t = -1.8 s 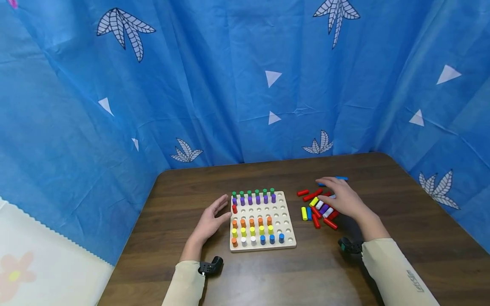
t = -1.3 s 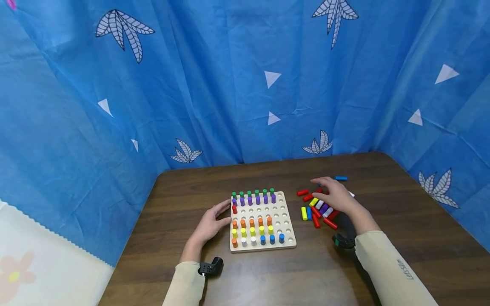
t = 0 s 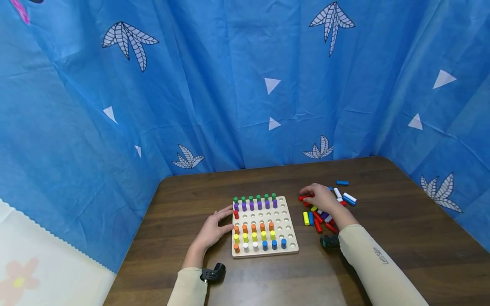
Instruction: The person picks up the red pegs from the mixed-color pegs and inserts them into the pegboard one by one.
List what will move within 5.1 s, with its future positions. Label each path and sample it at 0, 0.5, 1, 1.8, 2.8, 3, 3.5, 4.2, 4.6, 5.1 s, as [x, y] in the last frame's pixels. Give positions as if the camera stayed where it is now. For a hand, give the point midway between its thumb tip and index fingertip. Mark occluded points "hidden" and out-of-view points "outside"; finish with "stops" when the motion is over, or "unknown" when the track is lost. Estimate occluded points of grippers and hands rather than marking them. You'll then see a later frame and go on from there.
red peg: [302, 198] [302, 198] [302, 196] [292, 191] [264, 193] [260, 194] [252, 200] [240, 211] [238, 214] [238, 218]
right hand: [303, 198] [303, 199] [302, 198] [291, 193] [264, 196] [259, 197] [251, 203] [239, 214] [238, 216] [237, 221]

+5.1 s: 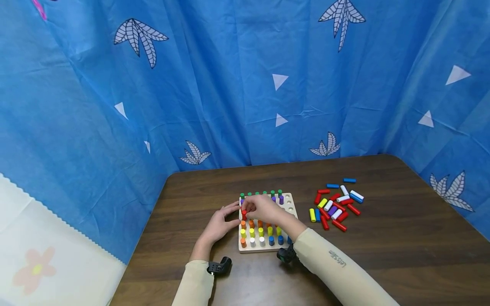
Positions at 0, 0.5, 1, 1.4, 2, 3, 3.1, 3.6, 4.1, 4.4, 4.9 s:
right hand: [244, 216] [242, 218] [242, 218] [240, 217] [243, 211] [257, 209] [260, 209] [273, 211] [287, 212] [296, 212] [313, 206]

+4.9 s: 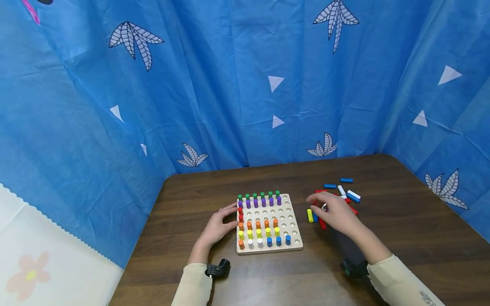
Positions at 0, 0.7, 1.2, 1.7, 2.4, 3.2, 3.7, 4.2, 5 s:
red peg: [354, 211] [354, 211] [354, 211] [354, 211] [348, 207] [349, 207] [350, 207] [347, 203] [336, 196]
right hand: [311, 207] [334, 203] [341, 204] [348, 207] [350, 209] [350, 211] [350, 210] [348, 206] [338, 198]

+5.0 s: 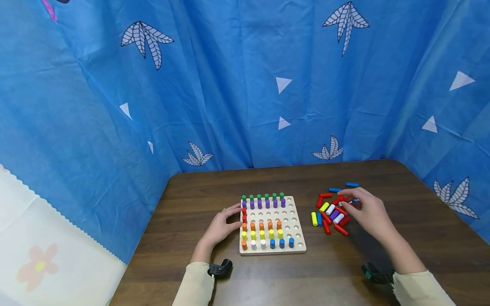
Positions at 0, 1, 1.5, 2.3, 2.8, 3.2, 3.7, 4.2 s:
red peg: [341, 199] [321, 194] [309, 193] [289, 193] [278, 196] [268, 200] [260, 203] [252, 208]
right hand: [343, 202] [321, 197] [308, 195] [289, 194] [276, 198] [266, 201] [258, 203] [251, 208]

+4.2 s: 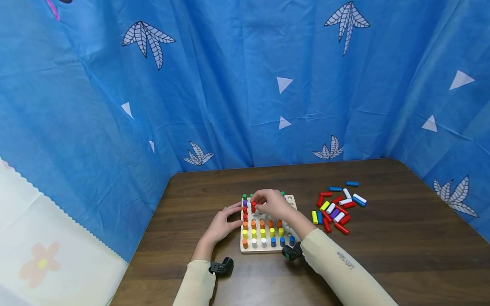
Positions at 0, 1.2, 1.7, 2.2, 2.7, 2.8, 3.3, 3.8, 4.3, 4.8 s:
red peg: [253, 207] [254, 215] [254, 216] [257, 216] [256, 213] [256, 212] stops
right hand: [252, 207] [252, 210] [252, 219] [255, 221] [256, 215] [256, 214] [253, 208] [253, 210] [251, 212] [254, 209]

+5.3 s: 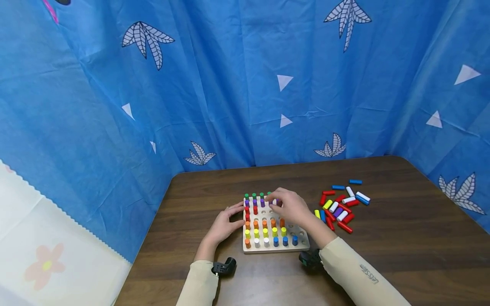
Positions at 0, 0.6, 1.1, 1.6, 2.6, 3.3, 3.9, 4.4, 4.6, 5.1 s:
red peg: [329, 193] [329, 193] [329, 193] [329, 193] [326, 193] [327, 194] [324, 191] [319, 190] [317, 188] [308, 189]
right hand: [267, 206] [289, 204] [309, 195] [324, 193] [329, 195] [329, 196] [326, 192] [321, 191] [320, 190] [308, 190]

